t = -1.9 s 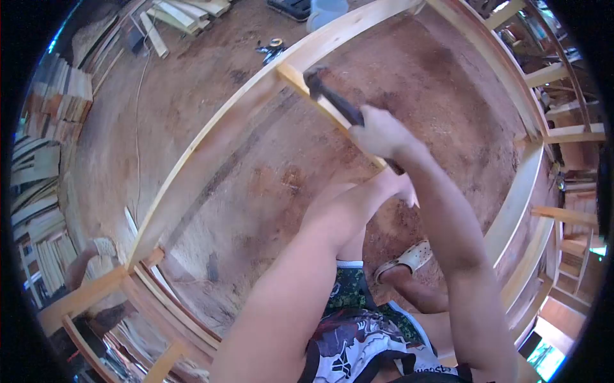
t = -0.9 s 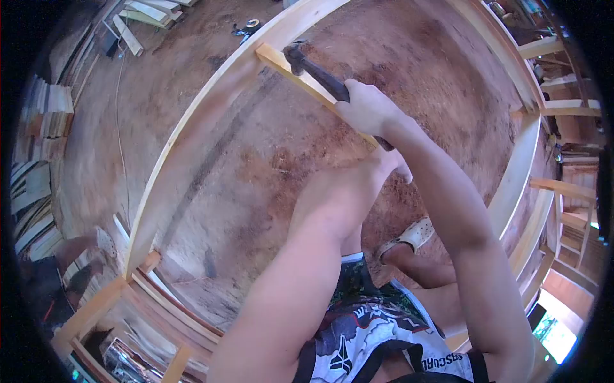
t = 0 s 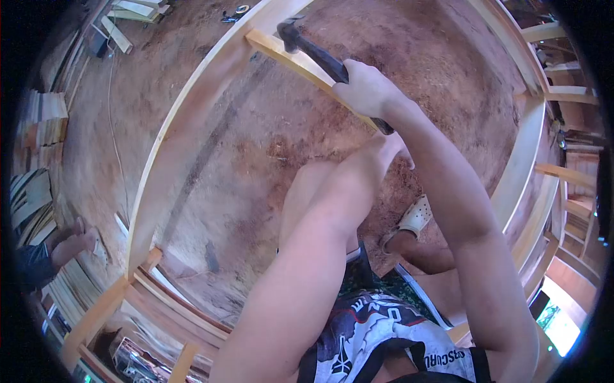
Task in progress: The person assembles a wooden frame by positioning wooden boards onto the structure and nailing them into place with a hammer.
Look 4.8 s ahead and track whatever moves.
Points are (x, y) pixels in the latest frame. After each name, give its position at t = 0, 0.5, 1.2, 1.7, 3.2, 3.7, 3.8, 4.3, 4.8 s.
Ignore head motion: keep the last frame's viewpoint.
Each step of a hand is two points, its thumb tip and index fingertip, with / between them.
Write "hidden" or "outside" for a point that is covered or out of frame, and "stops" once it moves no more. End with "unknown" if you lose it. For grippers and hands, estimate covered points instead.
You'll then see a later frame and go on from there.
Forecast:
claw hammer with dark handle: (326, 63) (316, 66) (300, 102) (305, 108) (299, 120) (315, 111) (316, 112) (300, 126) (292, 119)
narrow wooden slat: (366, 119) (328, 88) (328, 74) (352, 89) (382, 121) stops
left hand: (382, 191)/(376, 175) (402, 170)/(397, 155) (379, 185)/(373, 175) (356, 204)/(347, 196) (366, 84)/(353, 100) (373, 86)/(364, 100) stops
right hand: (339, 86)/(348, 79) (335, 93)/(345, 80) (313, 114)/(317, 113) (320, 123)/(322, 114) (301, 154)/(303, 146) (312, 118)/(309, 109) (313, 119)/(310, 110) stops

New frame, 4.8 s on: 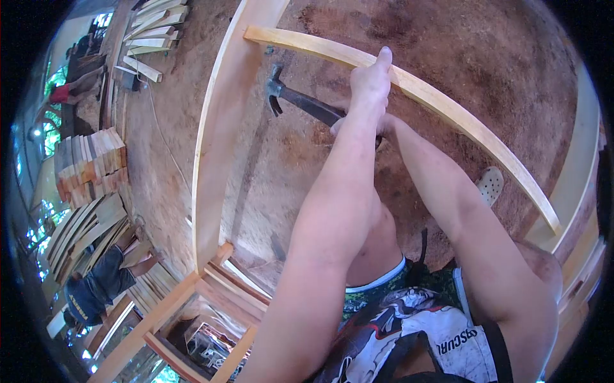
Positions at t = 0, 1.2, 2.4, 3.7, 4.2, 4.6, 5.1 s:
claw hammer with dark handle: (315, 108) (577, 278) (550, 234) (547, 235) (545, 248) (539, 231) (536, 230)
narrow wooden slat: (417, 89) (509, 144) (525, 173) stops
left hand: (387, 47)/(387, 68) (529, 133)/(508, 120) (537, 194)/(534, 174) (535, 190)/(531, 173) stops
right hand: (338, 108)/(335, 92) (561, 288)/(570, 272) (545, 237)/(549, 236) (543, 230)/(545, 229) (555, 248)/(553, 242) (551, 237)/(550, 231) (551, 238)/(550, 231)

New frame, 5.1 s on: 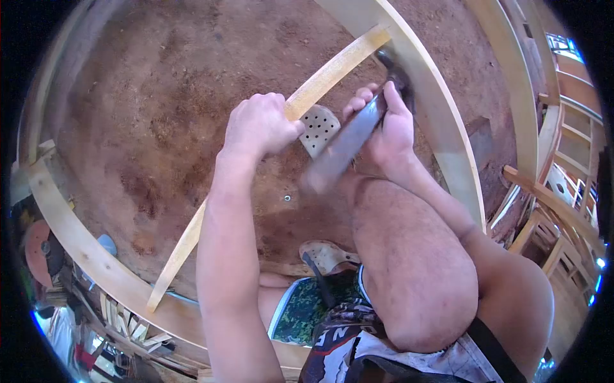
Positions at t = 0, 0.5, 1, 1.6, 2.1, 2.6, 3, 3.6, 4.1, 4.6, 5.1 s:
claw hammer with dark handle: (365, 122) (363, 122) (364, 122) (371, 115) (368, 109) (371, 107) (372, 113) (531, 192) (490, 131) (492, 72) (525, 128)
narrow wooden slat: (291, 110) (287, 111) (284, 112) (287, 111) (288, 110) (286, 109) (283, 110) (241, 145) stops
thin steel nail: hidden hidden hidden hidden hidden hidden hidden (339, 140) (397, 96) (456, 54) (497, 120)
left hand: (294, 124)/(277, 117) (291, 124)/(277, 118) (292, 123)/(277, 115) (294, 125)/(276, 117) (292, 126)/(277, 118) (293, 125)/(278, 117) (308, 117)/(273, 118) (319, 117)/(326, 104) (457, 109)/(463, 90) (457, 66)/(460, 53) (453, 92)/(456, 104)
right hand: (394, 84)/(379, 90) (388, 84)/(372, 92) (394, 85)/(377, 90) (358, 114)/(362, 117) (355, 111)/(357, 106) (358, 109)/(358, 104) (360, 117)/(364, 116) (491, 203)/(497, 193) (482, 142)/(488, 123) (481, 74)/(482, 59) (511, 124)/(510, 115)

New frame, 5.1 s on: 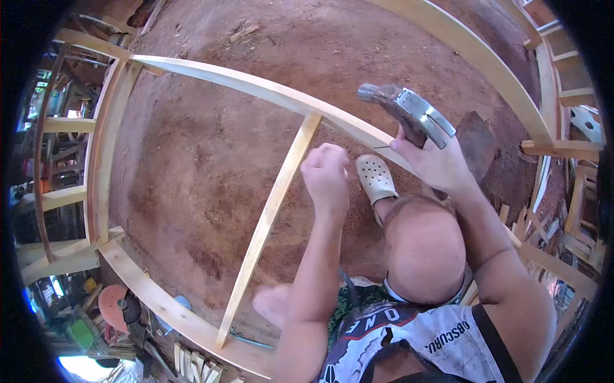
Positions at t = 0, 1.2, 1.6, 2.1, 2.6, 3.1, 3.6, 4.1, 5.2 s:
claw hammer with dark handle: (417, 132) (399, 95) (385, 88) (377, 80) (377, 81) (375, 78) (384, 70) (377, 83) (401, 81)
thin steel nail: (382, 147) (323, 100) (321, 103) (321, 105) (322, 107) (324, 102) (322, 104) (322, 106) hidden
left hand: (339, 151)/(344, 157) (323, 94)/(318, 95) (323, 97)/(317, 96) (319, 99)/(317, 97) (319, 100)/(318, 100) (325, 97)/(320, 99) (319, 96)/(318, 100) (320, 100)/(316, 100) (270, 122)/(269, 133)
right hand: (395, 142)/(398, 132) (401, 110)/(401, 105) (388, 101)/(385, 97) (380, 87)/(380, 91) (382, 83)/(384, 89) (385, 85)/(386, 91) (387, 79)/(384, 82) (385, 91)/(383, 94) (406, 88)/(405, 87)

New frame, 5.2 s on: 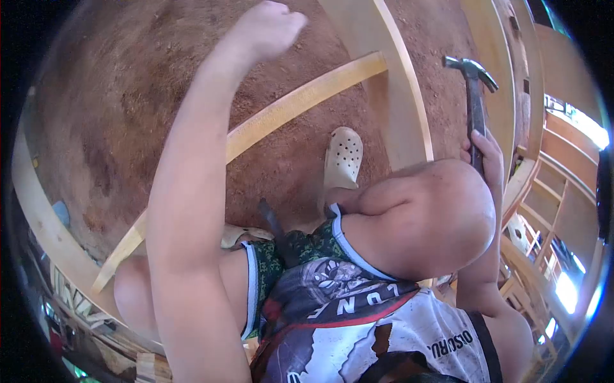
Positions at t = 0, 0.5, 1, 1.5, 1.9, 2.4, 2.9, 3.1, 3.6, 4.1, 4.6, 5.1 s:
claw hammer with dark handle: (476, 120) (454, 109) (425, 116) (441, 91) (432, 94) (435, 95) (430, 95) (441, 93) (456, 111) (446, 98) (489, 116) (501, 114)
narrow wooden slat: (240, 140) (196, 158) (202, 150) (217, 140) (221, 129) (219, 130) (219, 130) (216, 130) (253, 107) (203, 133) (198, 136) (199, 139)
left hand: (296, 24)/(277, 35) (317, 98)/(303, 85) (319, 98)/(308, 84) (317, 97)/(312, 85) (317, 94)/(313, 82) (316, 94)/(313, 81) (316, 97)/(311, 84) (316, 97)/(308, 84) (315, 99)/(296, 87) (304, 110)/(283, 98) stops
right hand: (476, 131)/(472, 125) (454, 142)/(460, 118) (428, 145)/(429, 122) (439, 127)/(444, 105) (438, 130)/(441, 111) (437, 132)/(439, 111) (436, 129)/(438, 109) (443, 127)/(443, 103) (459, 133)/(454, 132) (455, 133)/(450, 134) (488, 122)/(476, 120) (489, 115)/(480, 121)

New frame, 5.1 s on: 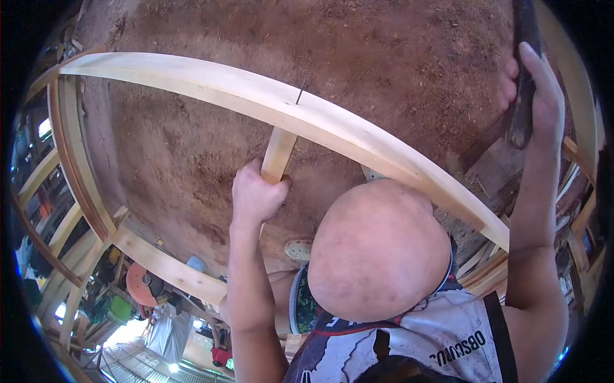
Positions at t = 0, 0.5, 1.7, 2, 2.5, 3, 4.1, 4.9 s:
claw hammer with dark handle: (526, 43) (468, 51) (444, 114) (369, 159) (339, 146) (345, 135) (438, 97) (522, 34)
narrow wooden slat: (271, 176) (280, 167) (266, 208) (260, 226) (264, 217) (261, 219) (270, 217) (276, 157)
left hand: (283, 179)/(268, 175) (285, 174)/(270, 169) (295, 157)/(294, 140) (293, 173)/(289, 153) (284, 179)/(285, 160) (285, 176)/(284, 157) (308, 172)/(283, 170) (289, 163)/(272, 164)
right hand: (505, 57)/(497, 72) (469, 89)/(460, 86) (436, 182)/(436, 141) (383, 208)/(373, 170) (377, 194)/(379, 167) (382, 184)/(384, 157) (449, 163)/(449, 154) (496, 48)/(487, 59)

